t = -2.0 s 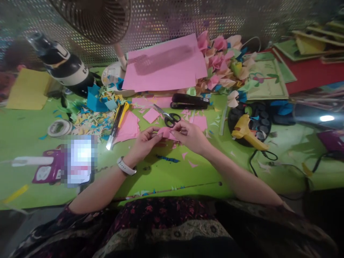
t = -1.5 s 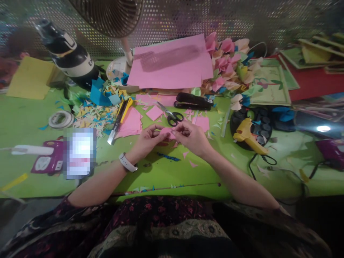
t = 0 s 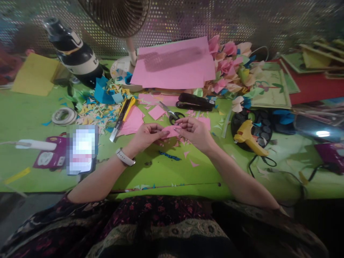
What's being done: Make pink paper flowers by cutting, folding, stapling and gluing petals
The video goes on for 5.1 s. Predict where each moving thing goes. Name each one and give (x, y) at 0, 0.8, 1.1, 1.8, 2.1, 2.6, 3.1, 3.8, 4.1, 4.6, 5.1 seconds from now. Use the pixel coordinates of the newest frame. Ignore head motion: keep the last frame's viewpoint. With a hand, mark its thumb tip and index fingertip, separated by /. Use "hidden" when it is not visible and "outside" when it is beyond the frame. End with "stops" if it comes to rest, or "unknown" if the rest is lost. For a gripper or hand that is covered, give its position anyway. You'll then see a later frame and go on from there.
folded pink paper petals: (170, 132) (171, 131) (169, 128) (152, 113) (153, 126) (160, 141) (163, 141) (156, 139) stops
black stapler: (195, 102) (195, 102) (195, 102) (190, 105) (175, 135) stops
left hand: (171, 132)/(167, 134) (170, 132)/(166, 134) (167, 130)/(162, 131) (148, 115)/(143, 116) (150, 127)/(147, 127) (160, 139)/(157, 138) (161, 139)/(156, 138) stops
right hand: (174, 130)/(175, 124) (173, 130)/(175, 125) (188, 113)/(189, 109) (192, 111)/(189, 95) (179, 138)/(174, 128) (177, 141)/(174, 128) (153, 111)/(157, 107) (149, 117)/(149, 109) (148, 117)/(147, 113) (148, 117)/(149, 116) (148, 118)/(149, 119)

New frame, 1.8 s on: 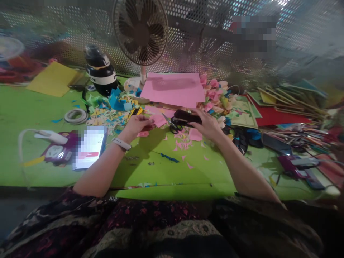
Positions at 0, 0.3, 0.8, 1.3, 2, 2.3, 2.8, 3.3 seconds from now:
folded pink paper petals: (159, 120) (158, 131) (163, 144) (165, 145) (160, 143) stops
black stapler: (188, 118) (174, 141) stops
left hand: (156, 121)/(151, 122) (155, 132)/(153, 132) (163, 143)/(160, 142) stops
right hand: (190, 123)/(188, 111) (179, 144)/(174, 135) (177, 146)/(174, 136) (162, 118)/(162, 116) (154, 124)/(154, 118) (153, 124)/(152, 121) (153, 124)/(153, 124) (153, 124)/(153, 126)

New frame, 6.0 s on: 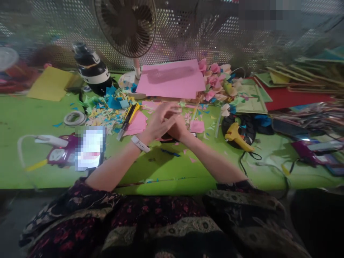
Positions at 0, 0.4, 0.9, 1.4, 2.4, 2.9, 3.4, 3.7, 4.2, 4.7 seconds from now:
folded pink paper petals: hidden (161, 137) (162, 137) (162, 126) (162, 125) (162, 125) (162, 125) (162, 125) (162, 126) (163, 128)
left hand: (175, 116)/(179, 112) (159, 136)/(159, 133) (158, 137)/(157, 134) (157, 126)/(157, 121) (161, 127)/(158, 121) (161, 128)/(158, 121) (161, 127)/(158, 121) (161, 128)/(158, 122) (161, 128)/(159, 123) (163, 130)/(161, 123)
right hand: (163, 120)/(161, 120) (167, 139)/(166, 132) (168, 136)/(166, 132) (171, 130)/(166, 127) (169, 131)/(167, 131) (168, 130)/(167, 131) (168, 130)/(167, 131) (168, 130)/(167, 131) (168, 130)/(167, 131) (167, 134)/(166, 129)

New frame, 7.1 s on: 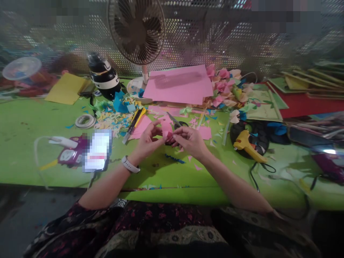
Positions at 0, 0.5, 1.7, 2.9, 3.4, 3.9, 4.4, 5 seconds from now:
left hand: (168, 138)/(164, 121) (165, 135)/(168, 126) (167, 135)/(167, 127) (166, 136)/(166, 126) (167, 136)/(166, 129) (160, 128)/(163, 126) (160, 129)/(164, 127) (162, 132)/(165, 129)
right hand: (171, 136)/(173, 137) (171, 136)/(175, 139) (175, 135)/(173, 129) (172, 137)/(165, 133) (173, 135)/(168, 135) (177, 132)/(172, 132) stops

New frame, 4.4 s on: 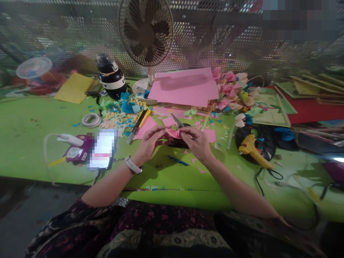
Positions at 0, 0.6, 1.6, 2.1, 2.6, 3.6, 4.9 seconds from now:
folded pink paper petals: (173, 133) (173, 135) (175, 138) (174, 142) (174, 142) (178, 135) (179, 136)
left hand: (165, 131)/(169, 128) (167, 133)/(169, 131) (170, 139)/(175, 133) (167, 141)/(175, 138) (168, 140)/(171, 138) (170, 146)/(179, 129) (182, 157)/(181, 129)
right hand: (181, 134)/(178, 134) (180, 134)/(177, 134) (184, 134)/(179, 131) (177, 139)/(178, 142) (174, 140)/(173, 143) (178, 133)/(178, 135) (177, 136)/(176, 136)

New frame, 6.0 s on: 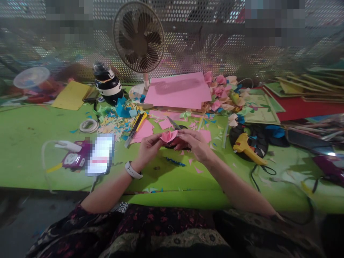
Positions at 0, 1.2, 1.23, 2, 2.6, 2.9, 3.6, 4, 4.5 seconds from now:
left hand: (166, 139)/(168, 134) (166, 141)/(169, 135) (166, 142)/(169, 135) (164, 142)/(170, 137) (165, 142)/(171, 138) (165, 142)/(170, 135) (175, 162)/(167, 137) (167, 147)/(169, 126) (166, 139)/(166, 137)
right hand: (176, 134)/(171, 136) (176, 137)/(174, 134) (176, 138)/(174, 134) (175, 141)/(169, 139) (175, 141)/(170, 139) (173, 141)/(167, 138) (169, 163)/(166, 133) (176, 144)/(166, 140) (175, 141)/(169, 141)

